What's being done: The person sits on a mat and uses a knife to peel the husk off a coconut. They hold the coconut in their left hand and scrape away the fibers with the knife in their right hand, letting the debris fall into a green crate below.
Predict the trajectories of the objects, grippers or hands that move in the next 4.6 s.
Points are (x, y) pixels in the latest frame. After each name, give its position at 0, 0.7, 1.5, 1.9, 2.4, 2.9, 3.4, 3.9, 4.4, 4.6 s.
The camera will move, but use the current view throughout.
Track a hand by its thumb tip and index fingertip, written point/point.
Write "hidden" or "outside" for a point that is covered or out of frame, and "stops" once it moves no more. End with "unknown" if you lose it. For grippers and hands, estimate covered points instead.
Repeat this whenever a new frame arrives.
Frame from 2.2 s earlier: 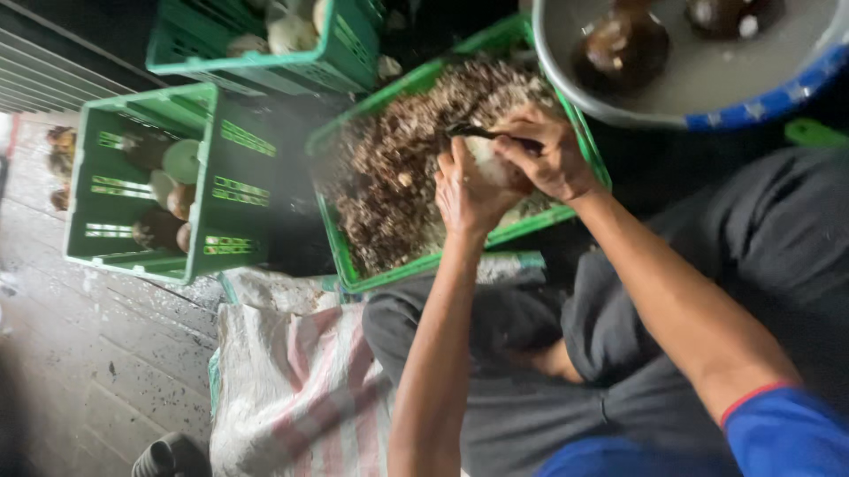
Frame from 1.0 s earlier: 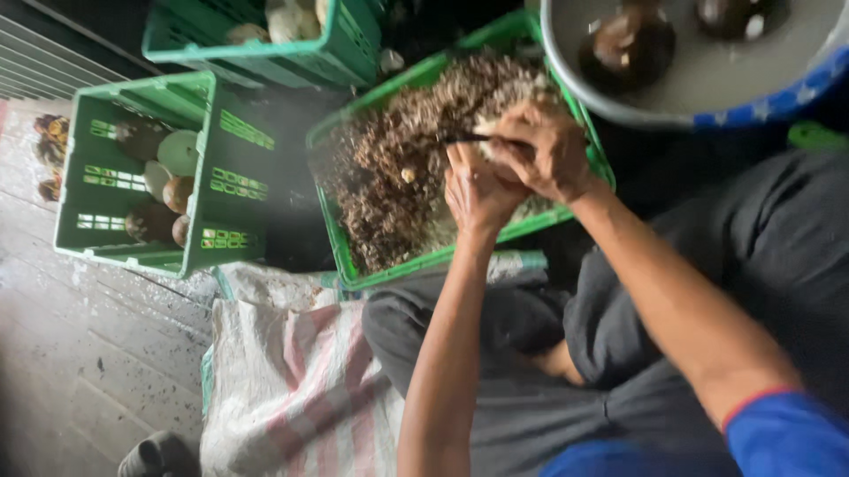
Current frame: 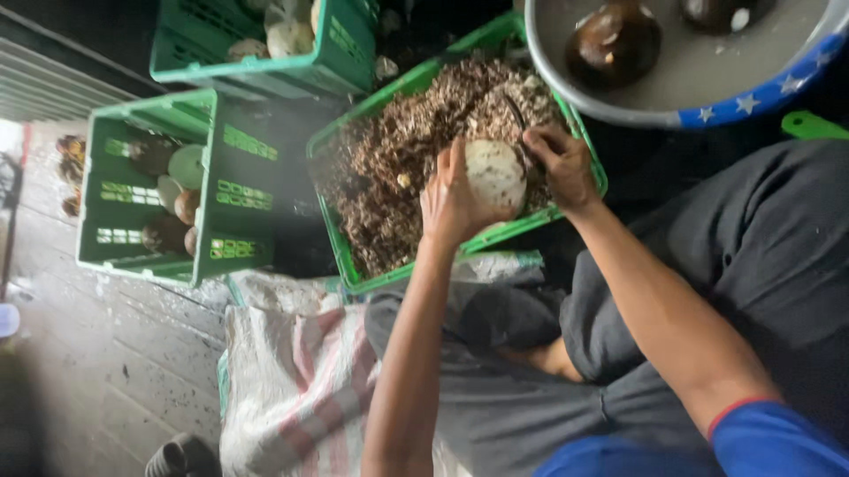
partly peeled coconut: (492, 178) (491, 176) (497, 171) (495, 169) (485, 173) (480, 179) (478, 177) (476, 175) (479, 167) (477, 178)
black peeling knife: (520, 123) (498, 140) (501, 125) (501, 141) (515, 129) (503, 140) (489, 132) (497, 140) (519, 134) (476, 146)
left hand: (511, 217)/(461, 137) (524, 197)/(476, 144) (527, 206)/(479, 138) (527, 202)/(481, 133) (513, 206)/(468, 138) (514, 215)/(457, 141) (508, 203)/(452, 141) (510, 202)/(450, 143) (523, 192)/(440, 130) (511, 200)/(456, 142)
right hand: (523, 136)/(522, 137) (498, 150)/(499, 141) (503, 128)/(509, 129) (488, 143)/(489, 135) (509, 134)/(508, 135) (503, 144)/(503, 146) (487, 136)/(483, 137) (492, 144)/(490, 137) (513, 137)/(513, 135) (472, 151)/(472, 145)

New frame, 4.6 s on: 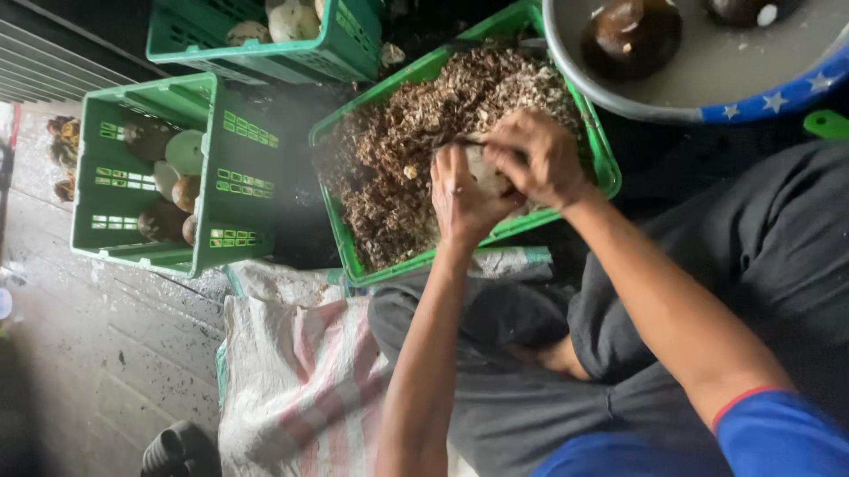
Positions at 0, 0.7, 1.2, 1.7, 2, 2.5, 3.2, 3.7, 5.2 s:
partly peeled coconut: (487, 175) (488, 174) (498, 168) (487, 157) (494, 167) (501, 165) (491, 172) (489, 165) (499, 155)
black peeling knife: (488, 143) (493, 151) (521, 124) (479, 168) (494, 148) (516, 132) (484, 175) (472, 184) (512, 117)
left hand: (521, 199)/(466, 137) (526, 198)/(462, 134) (534, 203)/(459, 141) (525, 191)/(458, 140) (530, 200)/(465, 142) (533, 203)/(471, 137) (522, 205)/(462, 144) (518, 200)/(457, 145) (517, 196)/(480, 115)
right hand: (483, 148)/(484, 142) (491, 158)/(487, 155) (522, 133)/(518, 133) (483, 172)/(482, 163) (496, 158)/(496, 148) (501, 142)/(500, 133) (488, 165)/(490, 161) (475, 181)/(477, 176) (495, 115)/(503, 110)

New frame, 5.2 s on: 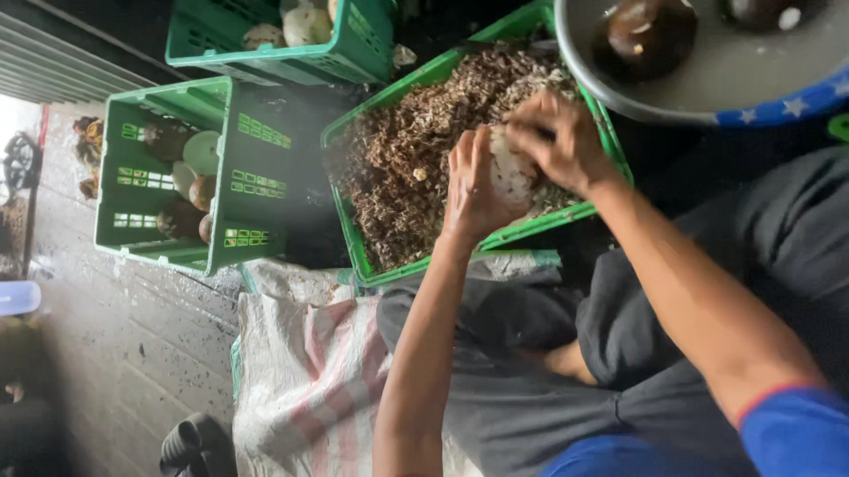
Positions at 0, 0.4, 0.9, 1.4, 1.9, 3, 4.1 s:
left hand: (525, 205)/(488, 125) (526, 210)/(489, 129) (531, 201)/(489, 128) (532, 198)/(484, 129) (539, 195)/(482, 130) (542, 204)/(492, 131) (550, 202)/(484, 135)
right hand: (503, 125)/(511, 121) (528, 111)/(527, 131) (516, 140)/(516, 130) (518, 142)/(520, 133) (514, 147)/(518, 137) (524, 136)/(524, 133) (512, 132)/(515, 128)

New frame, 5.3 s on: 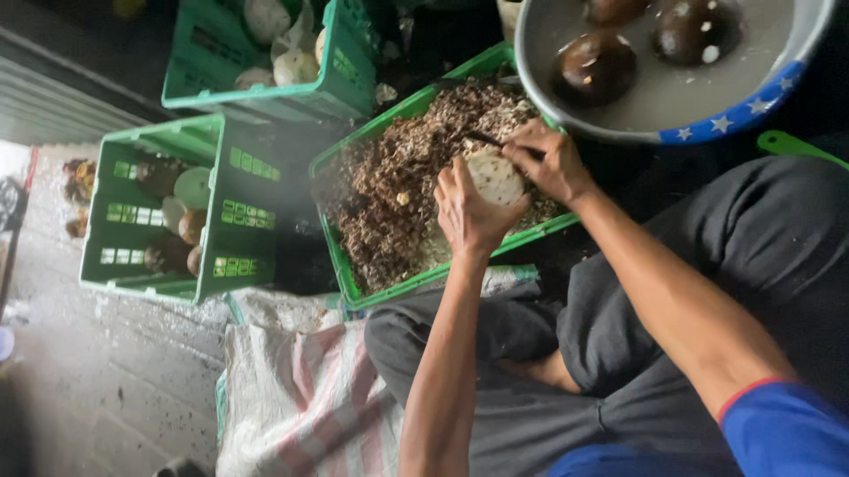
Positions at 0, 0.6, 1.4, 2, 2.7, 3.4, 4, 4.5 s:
black peeling knife: (504, 144) (520, 149) (478, 159) (500, 151) (521, 145) (497, 174) (502, 146) (495, 141)
left hand: (527, 207)/(461, 158) (519, 203)/(458, 148) (514, 214)/(461, 152) (522, 217)/(465, 159) (527, 228)/(464, 143) (507, 204)/(466, 151) (521, 217)/(466, 155) (516, 218)/(462, 151)
right hand: (504, 149)/(509, 148) (512, 150)/(515, 146) (483, 163)/(485, 160) (498, 156)/(497, 152) (524, 156)/(519, 154) (499, 178)/(498, 171) (501, 151)/(502, 146) (493, 148)/(494, 145)

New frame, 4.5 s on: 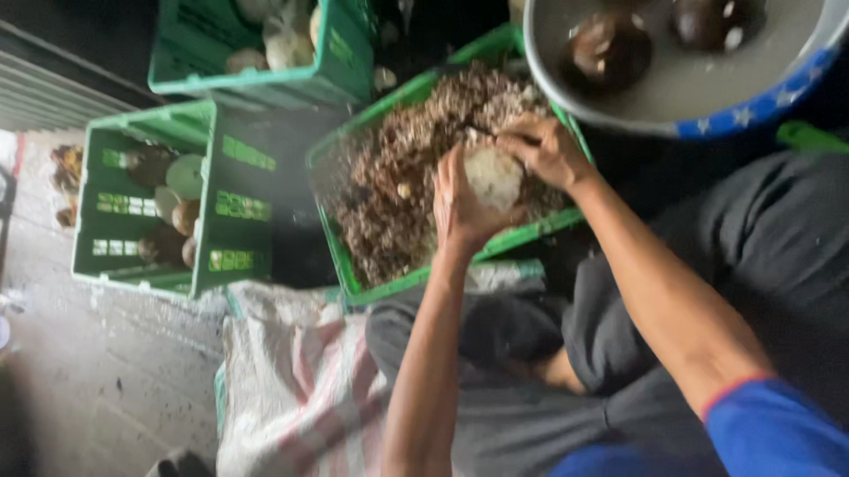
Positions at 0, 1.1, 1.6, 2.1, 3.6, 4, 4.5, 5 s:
black peeling knife: (499, 135) (519, 135) (493, 142) (491, 147) (475, 164) (484, 145) (503, 138) (512, 134)
right hand: (497, 143)/(498, 140) (520, 144)/(518, 142) (494, 148)/(496, 140) (490, 154)/(492, 148) (482, 170)/(480, 162) (489, 146)/(488, 140) (506, 142)/(513, 153) (515, 144)/(511, 146)

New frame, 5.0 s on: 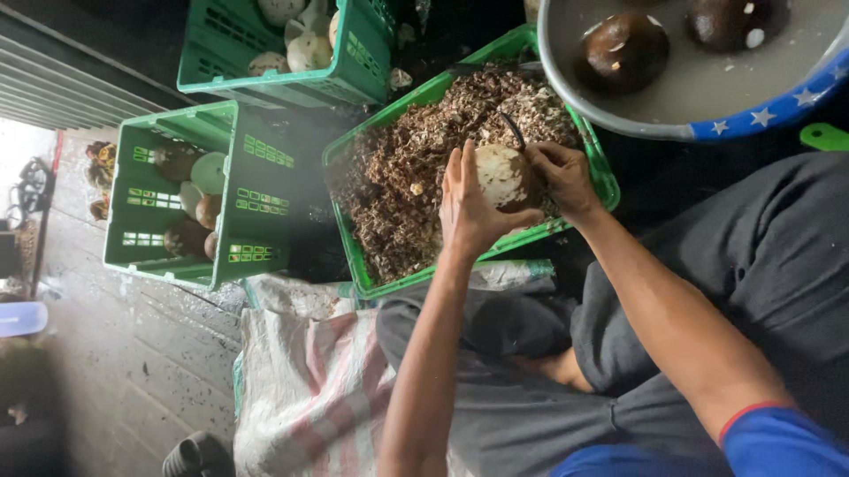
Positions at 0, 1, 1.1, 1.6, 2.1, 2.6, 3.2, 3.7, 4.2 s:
partly peeled coconut: (505, 179) (504, 175) (497, 175) (501, 170) (499, 167) (498, 168) (496, 176) (494, 157) (497, 169)
black peeling knife: (521, 139) (500, 143) (488, 145) (526, 134) (514, 134) (526, 136) (506, 157) (521, 136) (504, 133)
left hand: (539, 220)/(470, 137) (529, 210)/(475, 143) (528, 203)/(472, 140) (533, 203)/(473, 141) (530, 206)/(471, 143) (534, 197)/(469, 143) (527, 194)/(465, 144) (528, 192)/(459, 136) (531, 207)/(463, 147)
right hand: (524, 149)/(520, 151) (498, 146)/(496, 145) (488, 152)/(492, 142) (507, 138)/(509, 134) (515, 140)/(515, 136) (522, 142)/(521, 138) (506, 165)/(506, 162) (520, 141)/(522, 132) (506, 136)/(509, 132)

